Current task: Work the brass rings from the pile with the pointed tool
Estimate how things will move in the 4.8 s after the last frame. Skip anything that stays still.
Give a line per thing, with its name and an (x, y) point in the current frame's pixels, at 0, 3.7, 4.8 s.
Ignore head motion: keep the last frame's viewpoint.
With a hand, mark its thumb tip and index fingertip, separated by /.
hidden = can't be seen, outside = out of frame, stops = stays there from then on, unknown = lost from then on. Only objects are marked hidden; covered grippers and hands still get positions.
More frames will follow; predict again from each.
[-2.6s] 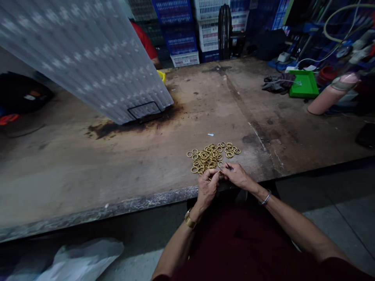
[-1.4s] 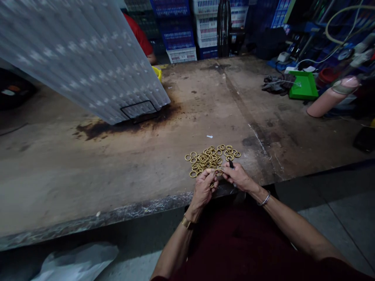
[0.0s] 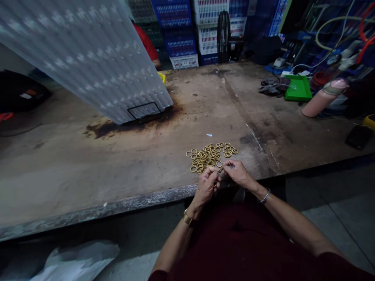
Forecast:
black pointed tool: (230, 165) (238, 162) (231, 172)
brass ring: hidden (231, 165) (223, 180)
left hand: (219, 171)/(217, 173) (209, 240)/(214, 232) (224, 181)/(224, 183)
right hand: (223, 167)/(224, 171) (231, 164)/(230, 160) (224, 177)/(226, 180)

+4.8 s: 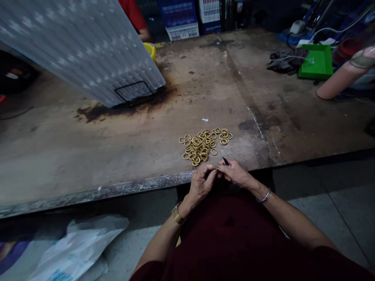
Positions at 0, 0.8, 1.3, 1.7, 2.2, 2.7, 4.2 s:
black pointed tool: (226, 162) (219, 168) (222, 155) (215, 148) (220, 155) (220, 158) (214, 167)
brass ring: (216, 169) (214, 167) (213, 170) (207, 172) hidden hidden hidden
brass ring: (214, 152) (214, 152) (214, 152) (213, 152) (211, 164) (209, 166) (207, 168)
left hand: (216, 170)/(217, 172) (216, 169)/(215, 171) (212, 171)/(212, 174) (206, 170)/(209, 169) (212, 167)/(211, 161) (209, 168)/(211, 166) (209, 167)/(209, 171)
right hand: (217, 166)/(219, 169) (222, 172)/(218, 172) (223, 159)/(220, 155) (217, 153)/(216, 148) (213, 162)/(216, 164) (210, 162)/(214, 164) (218, 169)/(215, 166)

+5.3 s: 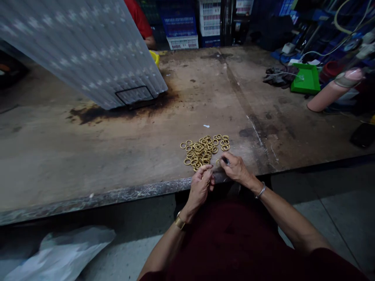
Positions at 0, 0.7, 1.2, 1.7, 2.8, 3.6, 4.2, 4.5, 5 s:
black pointed tool: (225, 160) (220, 165) (223, 167) (215, 173) (227, 151) (221, 167) (217, 171) (216, 171) (232, 142)
brass ring: (218, 163) (211, 171) (213, 172) (211, 173) hidden hidden hidden hidden hidden
brass ring: hidden hidden hidden hidden (222, 154) (211, 170) (211, 172) (210, 172) hidden
left hand: (212, 170)/(211, 168) (211, 172)/(211, 174) (210, 173)/(211, 176) (211, 173)/(210, 177) (211, 172)/(209, 172) (212, 171)/(212, 176) stops
right hand: (221, 160)/(220, 160) (212, 168)/(216, 173) (216, 168)/(215, 171) (215, 176)/(212, 178) (224, 154)/(222, 152) (212, 168)/(214, 171) (216, 173)/(214, 175) (219, 174)/(215, 172) (230, 145)/(231, 142)

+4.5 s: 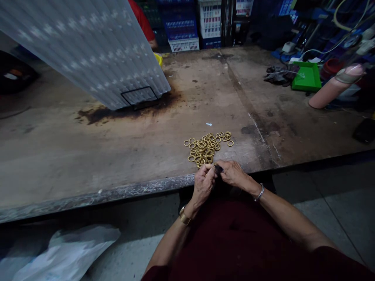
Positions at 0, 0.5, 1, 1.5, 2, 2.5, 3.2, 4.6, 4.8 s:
black pointed tool: (219, 168) (234, 139) (229, 154) (226, 157) (225, 158) (218, 169) (225, 146) (224, 160) (223, 161)
brass ring: (230, 144) (230, 144) (221, 158) (216, 165) (214, 166) (212, 167) (211, 173) hidden hidden
right hand: (222, 170)/(218, 169) (232, 142)/(233, 140) (225, 156)/(223, 155) (216, 161)/(219, 164) (216, 161)/(219, 166) (218, 171)/(215, 173) (223, 149)/(222, 146) (213, 166)/(217, 169) (214, 164)/(217, 169)

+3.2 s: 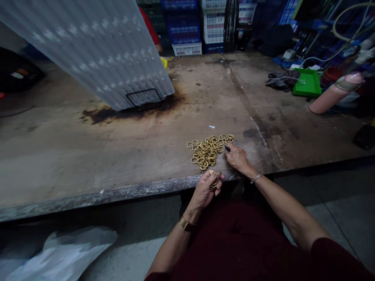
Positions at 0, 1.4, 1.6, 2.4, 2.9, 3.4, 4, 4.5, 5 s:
black pointed tool: (227, 148) (227, 162) (226, 163) (225, 164) (221, 140) (222, 142) (226, 163) stops
brass ring: hidden (218, 171) (218, 170) (222, 178) hidden hidden hidden hidden hidden
left hand: (217, 173)/(216, 178) (220, 172)/(218, 174) (218, 172)/(218, 176) (220, 177)/(218, 182) (215, 177)/(216, 174) (216, 172)/(216, 171) (217, 165)/(217, 166) stops
right hand: (226, 152)/(225, 148) (217, 168)/(220, 171) (217, 166)/(220, 171) (226, 167)/(223, 165) (219, 142)/(219, 139) (222, 145)/(220, 140) (218, 163)/(218, 165) (218, 161)/(221, 167) (222, 161)/(222, 166)

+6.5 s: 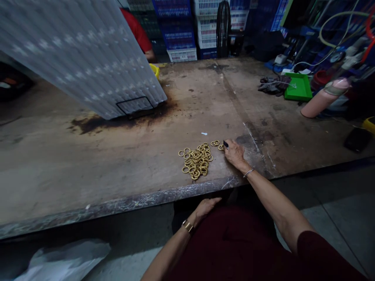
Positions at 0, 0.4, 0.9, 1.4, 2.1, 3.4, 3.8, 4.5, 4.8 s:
black pointed tool: (226, 144) (232, 159) (229, 168) (227, 171) (219, 179) (222, 173) (222, 174) (224, 169) (217, 180)
brass ring: hidden (221, 160) (218, 177) (217, 180) (214, 182) hidden hidden hidden hidden
left hand: (221, 198)/(221, 200) (213, 179)/(215, 175) (217, 181)/(220, 179) (218, 182)/(216, 185) (216, 183)/(215, 188) (213, 177)/(212, 176) (214, 180)/(215, 181) (211, 180)/(211, 183) (212, 179)/(211, 182)
right hand: (225, 147)/(224, 143) (225, 158)/(224, 160) (219, 173)/(219, 174) (218, 174)/(219, 179) (223, 181)/(218, 180) (217, 174)/(216, 174) (214, 174)/(216, 181) (217, 173)/(217, 178) (216, 182)/(215, 184)

